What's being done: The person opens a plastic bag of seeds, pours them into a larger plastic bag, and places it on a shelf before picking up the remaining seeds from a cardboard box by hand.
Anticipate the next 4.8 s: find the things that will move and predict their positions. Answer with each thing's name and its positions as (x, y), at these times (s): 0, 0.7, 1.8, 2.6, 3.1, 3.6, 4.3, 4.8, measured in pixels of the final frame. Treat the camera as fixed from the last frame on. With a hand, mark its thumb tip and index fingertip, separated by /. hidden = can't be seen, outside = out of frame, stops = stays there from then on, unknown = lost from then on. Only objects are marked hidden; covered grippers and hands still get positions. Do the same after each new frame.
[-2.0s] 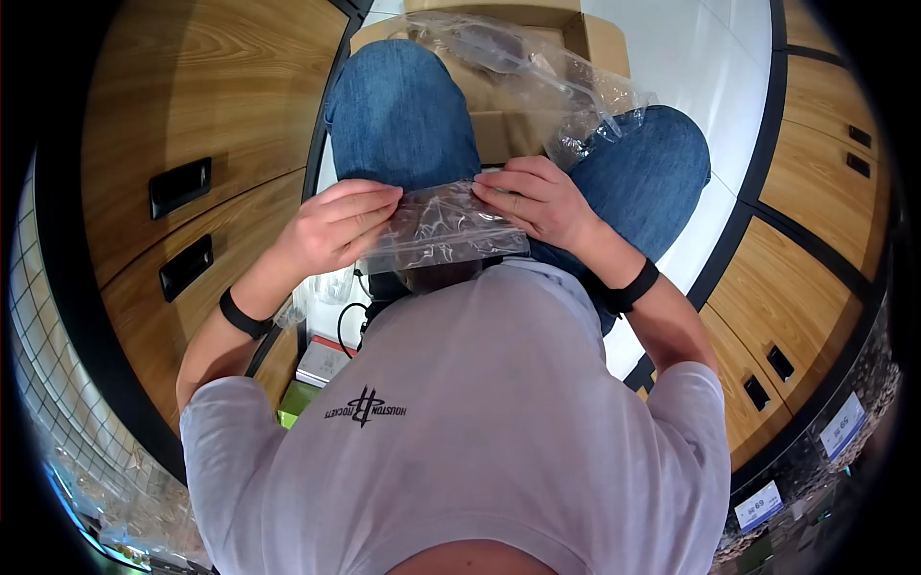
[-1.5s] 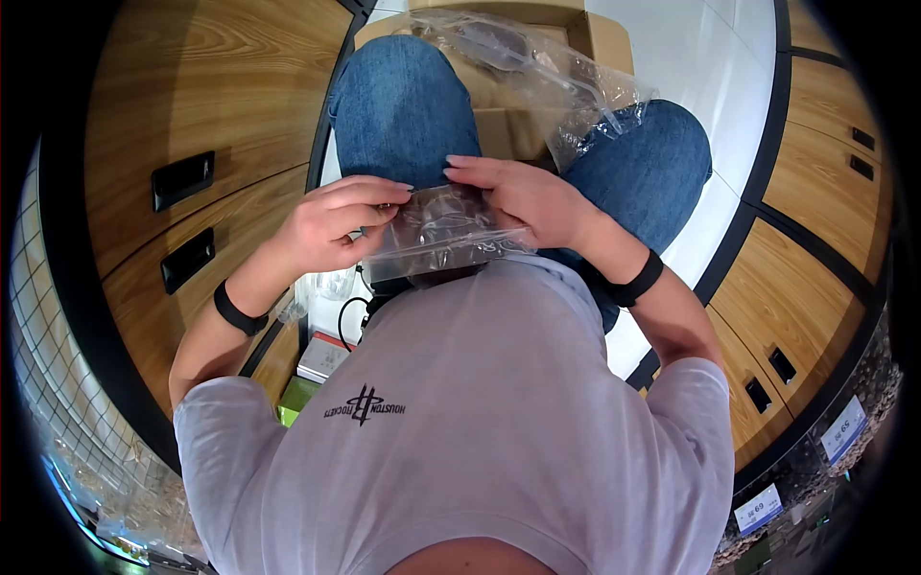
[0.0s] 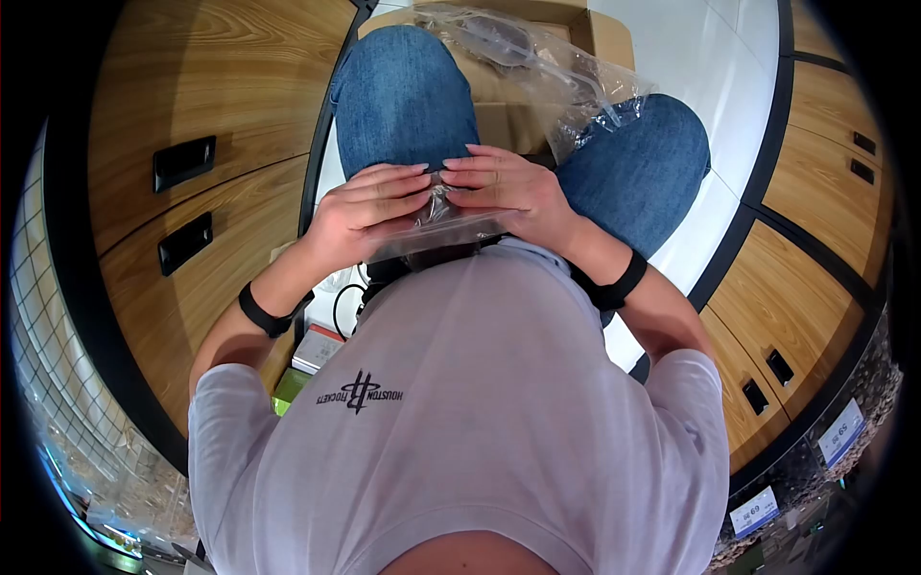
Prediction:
left hand: (411, 220)/(425, 191) (402, 219)/(418, 207) (405, 232)/(416, 217) stops
right hand: (468, 208)/(452, 194) (485, 197)/(463, 193) (474, 222)/(468, 208) (460, 226)/(456, 214) (462, 224)/(458, 212) (449, 222)/(439, 211) (484, 216)/(483, 207) (517, 207)/(518, 200)

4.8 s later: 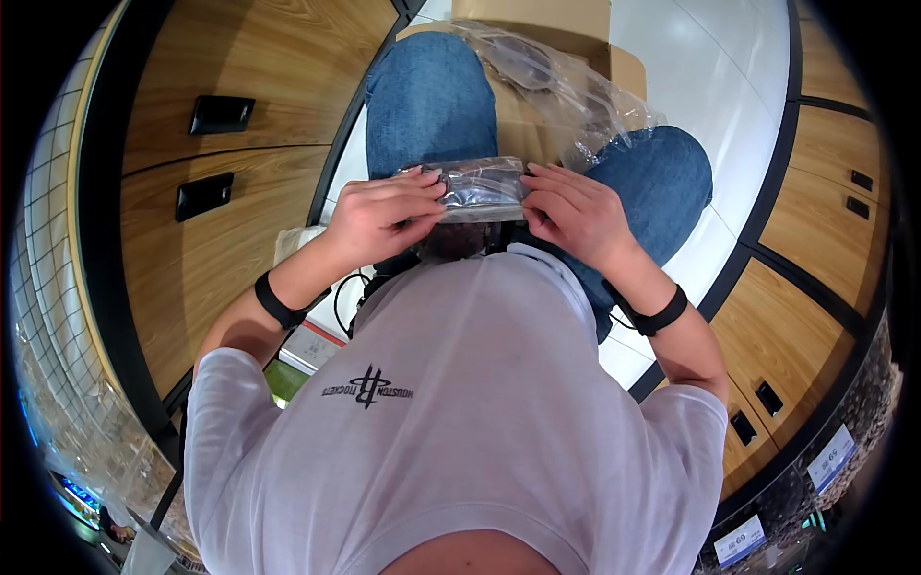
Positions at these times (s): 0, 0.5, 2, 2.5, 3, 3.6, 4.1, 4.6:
clear zip bag of dark red seeds: (466, 213) (449, 216) (460, 222) (474, 225) (476, 232) (462, 224) stops
left hand: (430, 212)/(438, 200) (423, 214)/(424, 203) (427, 225)/(444, 201) (455, 227)/(461, 210) (457, 225)/(459, 217) (424, 212)/(424, 205) (406, 207)/(404, 198) (400, 206)/(411, 177)
right hand: (534, 202)/(536, 194) (483, 207)/(453, 176) (495, 206)/(470, 205) (494, 208)/(477, 203) (488, 218)/(478, 210) (491, 215)/(477, 208) (491, 214)/(478, 206) (492, 208)/(480, 199)

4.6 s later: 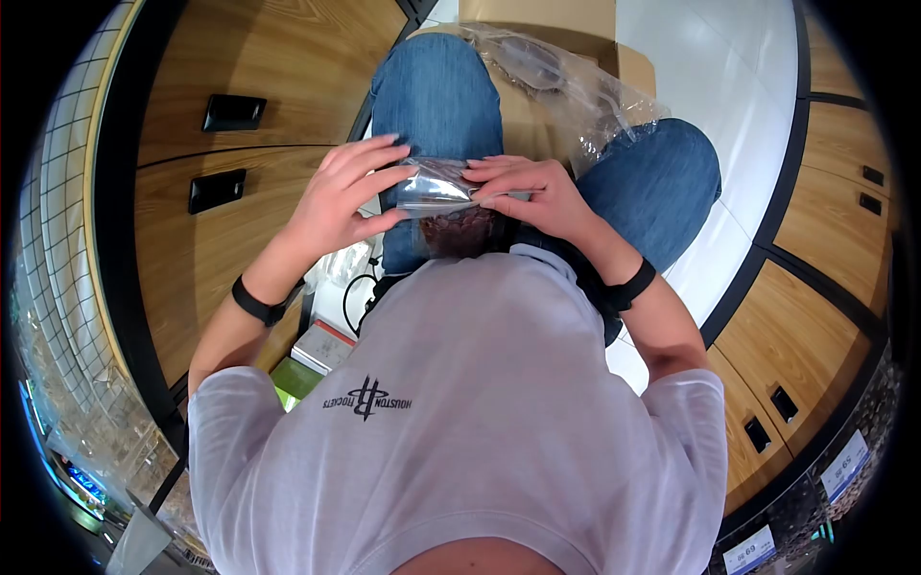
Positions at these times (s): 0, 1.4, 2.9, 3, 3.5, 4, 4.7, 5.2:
clear zip bag of dark red seeds: (453, 210) (469, 189) (449, 207) (452, 208) (475, 194) (465, 177) (427, 176) (438, 184)
left hand: (399, 197)/(408, 168) (426, 176)/(429, 171) (434, 177)/(437, 169) (429, 177)/(434, 169) (411, 166)/(427, 164) (377, 153)/(397, 145) (365, 179)/(360, 165) (413, 185)/(408, 156)
right hand: (490, 199)/(478, 190) (537, 156)/(536, 144) (484, 177)/(491, 166) (492, 179)/(497, 168) (574, 189)/(573, 176) (580, 169)/(596, 161) (528, 149)/(531, 140) (490, 160)/(488, 149)

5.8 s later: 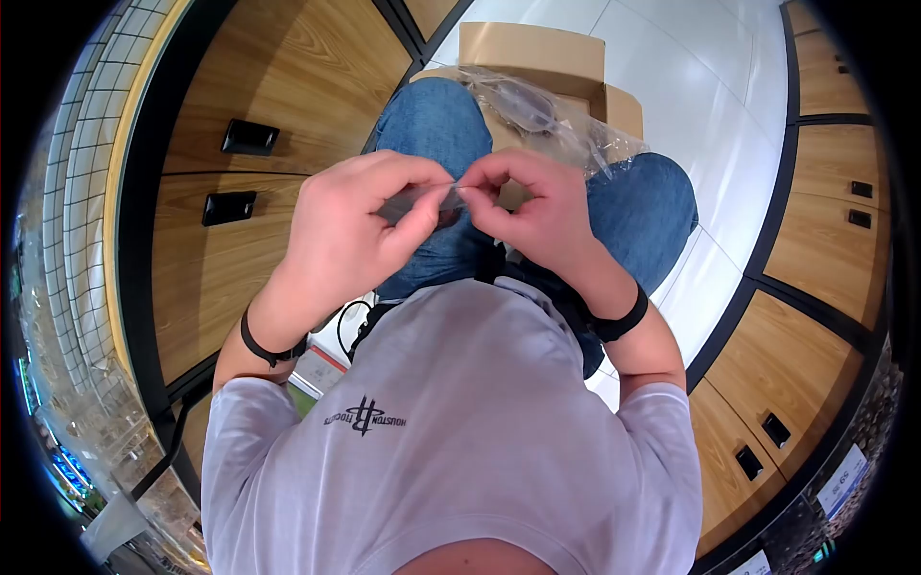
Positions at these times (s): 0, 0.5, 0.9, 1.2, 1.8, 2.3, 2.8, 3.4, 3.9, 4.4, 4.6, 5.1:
clear zip bag of dark red seeds: (446, 207) (449, 209) (443, 209) (439, 213) (421, 213) (386, 222) (383, 223) (386, 221) (421, 182) (443, 93) (431, 80) (388, 21)
left hand: (438, 189)/(440, 174) (433, 197)/(437, 178) (426, 202)/(427, 186) (410, 206)/(409, 192) (384, 219)/(387, 204) (332, 222)/(337, 206) (306, 232)/(316, 215) (362, 236)/(360, 192) (439, 241)/(433, 166) (369, 136)/(433, 89) (346, 84)/(367, 32) (327, 32)/outside
right hand: (466, 191)/(470, 181) (463, 195)/(467, 184) (461, 198)/(467, 188) (468, 199)/(471, 189) (456, 195)/(458, 189) (459, 197)/(461, 188) (461, 197)/(463, 189) (459, 185)/(461, 174) (472, 137)/(475, 122) (634, 140)/(628, 119) (577, 134)/(564, 107) (481, 134)/(439, 121)

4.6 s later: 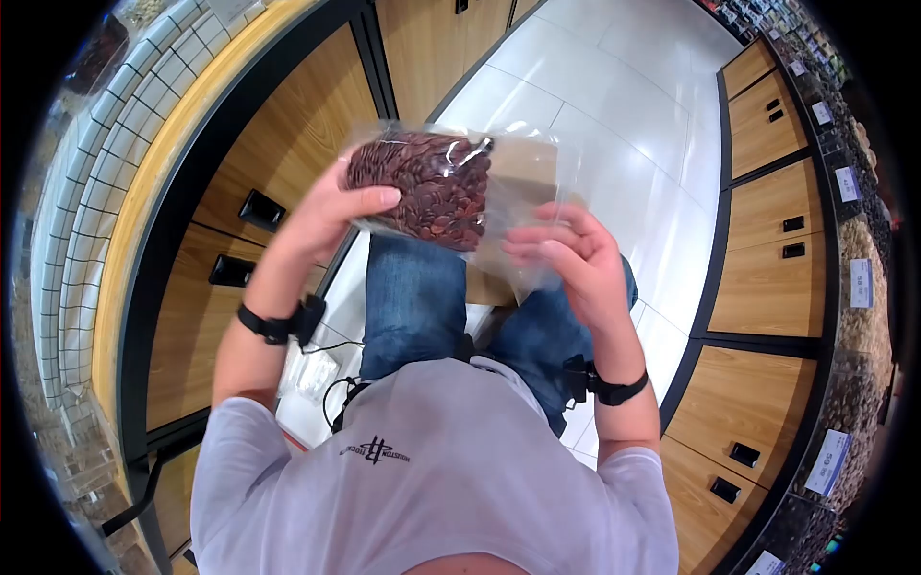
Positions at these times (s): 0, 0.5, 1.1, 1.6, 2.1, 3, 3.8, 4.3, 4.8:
clear zip bag of dark red seeds: (453, 194) (453, 155) (458, 158) (446, 164) (438, 171) (497, 243) (70, 152) hidden hidden
left hand: (394, 187)/(402, 145) (484, 182)/(464, 72) (501, 186)/(470, 60) (479, 203)/(452, 82) (404, 177)/(424, 93) (484, 298)/(502, 210) unknown
right hand: (549, 236)/(540, 217) (486, 236)/(453, 224) (491, 234)/(459, 223) (469, 240)/(450, 234) (494, 245)/(482, 241) (554, 204)/(552, 197) unknown

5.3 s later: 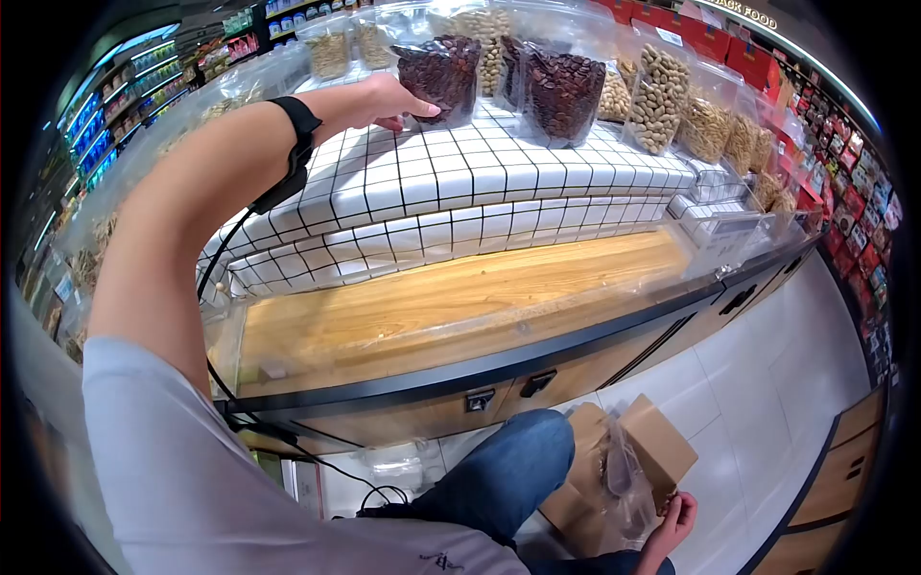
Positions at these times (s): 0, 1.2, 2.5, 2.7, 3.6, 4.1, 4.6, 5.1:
clear zip bag of dark red seeds: (437, 72) (442, 66) (439, 65) (437, 66) (439, 100) hidden hidden hidden
left hand: (440, 109)/(418, 108) outside (419, 35)/(406, 41) (426, 88)/(403, 92) (418, 69)/(403, 69) (402, 450)/(401, 449) (376, 498)/(372, 495) (395, 454)/(401, 442)
right hand: (679, 494)/(675, 493) (668, 512)/(667, 508) (659, 498)/(657, 496) (655, 494)/(654, 491) (663, 516)/(657, 518) (665, 537)/(658, 538) (609, 549)/(606, 545) (593, 547)/(594, 543)

